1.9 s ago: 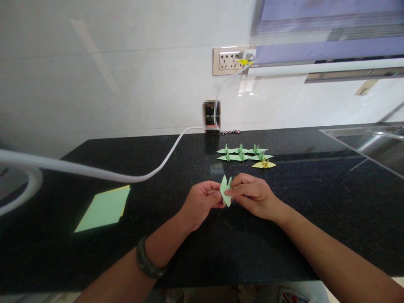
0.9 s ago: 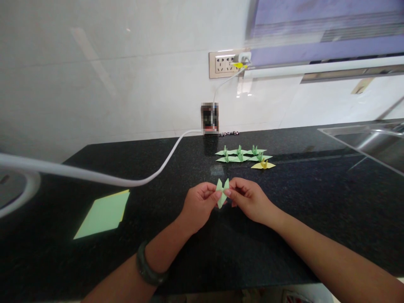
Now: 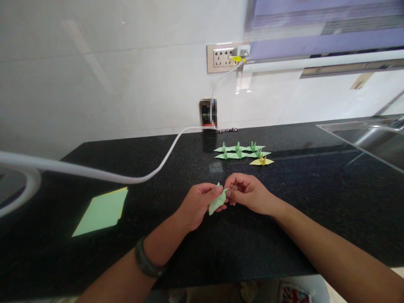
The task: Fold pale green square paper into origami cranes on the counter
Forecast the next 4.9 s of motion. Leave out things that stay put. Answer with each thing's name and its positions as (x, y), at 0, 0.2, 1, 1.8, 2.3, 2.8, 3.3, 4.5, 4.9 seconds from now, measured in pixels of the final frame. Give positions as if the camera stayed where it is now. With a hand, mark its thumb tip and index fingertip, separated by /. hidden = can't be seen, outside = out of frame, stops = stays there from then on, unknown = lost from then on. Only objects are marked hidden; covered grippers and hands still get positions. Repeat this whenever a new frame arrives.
pale green origami crane: (218, 199) (216, 199) (215, 194) (213, 189) (219, 185) (221, 188) (222, 188) (222, 186) (223, 181)
left hand: (222, 188)/(226, 195) (223, 189)/(224, 194) (221, 188)/(223, 193) (222, 187)/(221, 187) (219, 185)/(218, 191) (220, 189)/(220, 196) (218, 188)/(225, 196) (217, 185)/(222, 194) (215, 185)/(219, 190)
right hand: (226, 194)/(227, 191) (226, 194)/(227, 192) (228, 195)/(223, 194) (222, 195)/(223, 199) (230, 187)/(230, 191) (225, 190)/(227, 190) (227, 186)/(229, 193) (228, 183)/(228, 192) (230, 181)/(229, 185)

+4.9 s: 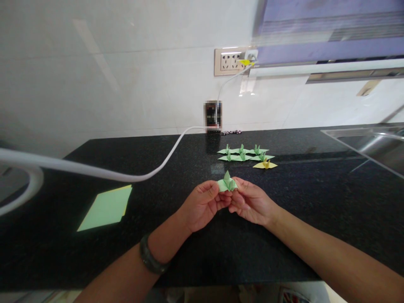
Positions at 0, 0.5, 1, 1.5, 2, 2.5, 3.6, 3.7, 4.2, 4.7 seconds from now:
pale green origami crane: (227, 183) (228, 183) (226, 185) (225, 184) (227, 181) (227, 180) (224, 187) (225, 187) (225, 178) (224, 198)
left hand: (219, 187)/(223, 192) (214, 186)/(217, 190) (204, 174)/(219, 195) (215, 181)/(221, 195) (214, 183)/(220, 193) (211, 183)/(215, 192) (216, 181)/(216, 194) (216, 181)/(216, 194) (211, 177)/(213, 189) (215, 185)/(203, 196)
right hand: (234, 184)/(233, 187) (236, 183)/(234, 188) (234, 183)/(232, 190) (234, 183)/(236, 192) (240, 182)/(240, 188) (241, 180)/(241, 185) (235, 180)/(236, 191) (235, 179)/(236, 191) (241, 171)/(241, 186) (238, 185)/(230, 176)

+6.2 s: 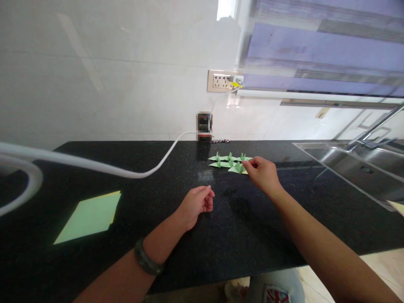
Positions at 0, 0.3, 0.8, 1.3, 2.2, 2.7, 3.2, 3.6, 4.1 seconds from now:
pale green square paper sheet: (90, 216) (90, 216) (90, 216) (90, 216) (90, 216) (90, 216) (94, 220) (90, 259) (89, 259)
stack of green and yellow paper: (91, 217) (91, 217) (91, 217) (91, 217) (91, 217) (91, 217) (95, 221) (91, 260) (89, 259)
left hand: (210, 187)/(214, 196) (211, 187)/(213, 196) (212, 187)/(214, 196) (212, 187)/(214, 196) (204, 184)/(202, 189) (97, 247)/(102, 207) (102, 235)/(103, 214) outside/(96, 252) (76, 291)/(88, 277)
right hand: (245, 162)/(250, 169) (244, 162)/(247, 167) (240, 164)/(243, 169) (239, 162)/(243, 168) (207, 180)/(213, 186) (205, 183)/(211, 190) stops

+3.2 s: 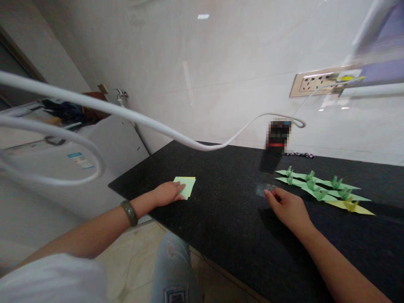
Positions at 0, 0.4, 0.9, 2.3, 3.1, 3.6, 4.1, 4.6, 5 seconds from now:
pale green square paper sheet: (183, 187) (180, 208) (179, 207) (183, 192) (277, 177) (268, 191) (270, 186) (265, 191) (270, 191)
stack of green and yellow paper: (184, 188) (180, 208) (180, 207) (179, 200) stops
left hand: (185, 198)/(186, 186) (174, 235)/(182, 206) (172, 221)/(176, 218) (178, 193)/(177, 196) (257, 189)/(255, 186) (258, 181)/(263, 181) (263, 184)/(269, 181) (262, 193)/(265, 188) (254, 180)/(266, 187)
right hand: (267, 193)/(274, 204) (264, 194)/(271, 204) (264, 195)/(271, 205) (262, 195)/(270, 205) (287, 180)/(281, 183) (280, 207)/(272, 199) (286, 195)/(282, 189) (277, 202)/(275, 201) (282, 196)/(284, 201)

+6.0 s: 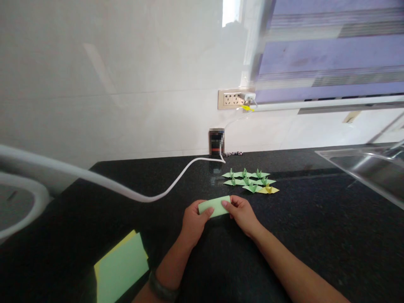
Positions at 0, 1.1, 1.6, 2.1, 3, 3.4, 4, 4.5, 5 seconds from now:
pale green square paper sheet: (215, 207) (215, 208) (215, 208) (216, 209) (216, 213) (216, 212) (216, 211) (216, 211) (217, 215)

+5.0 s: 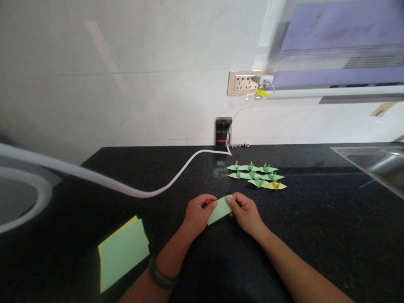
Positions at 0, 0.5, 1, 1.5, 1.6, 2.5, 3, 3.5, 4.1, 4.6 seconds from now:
pale green square paper sheet: (220, 209) (223, 206) (220, 204) (225, 201) (225, 201) (221, 206) (221, 209) (220, 200) (224, 206) (216, 201)
left hand: (216, 203)/(218, 200) (217, 204)/(218, 207) (214, 201)/(215, 205) (221, 206)/(222, 211) (219, 205)/(218, 203) (214, 205)/(218, 207) (217, 208)/(222, 212) (210, 202)/(214, 203) (209, 197)/(209, 192) (207, 197)/(210, 195)
right hand: (228, 199)/(228, 207) (222, 206)/(222, 200) (224, 205)/(225, 208) (234, 196)/(232, 199) (234, 197)/(232, 200) (231, 206)/(226, 207) (226, 210)/(222, 210) (239, 199)/(236, 192) (232, 202)/(229, 206) (232, 200)/(231, 209)

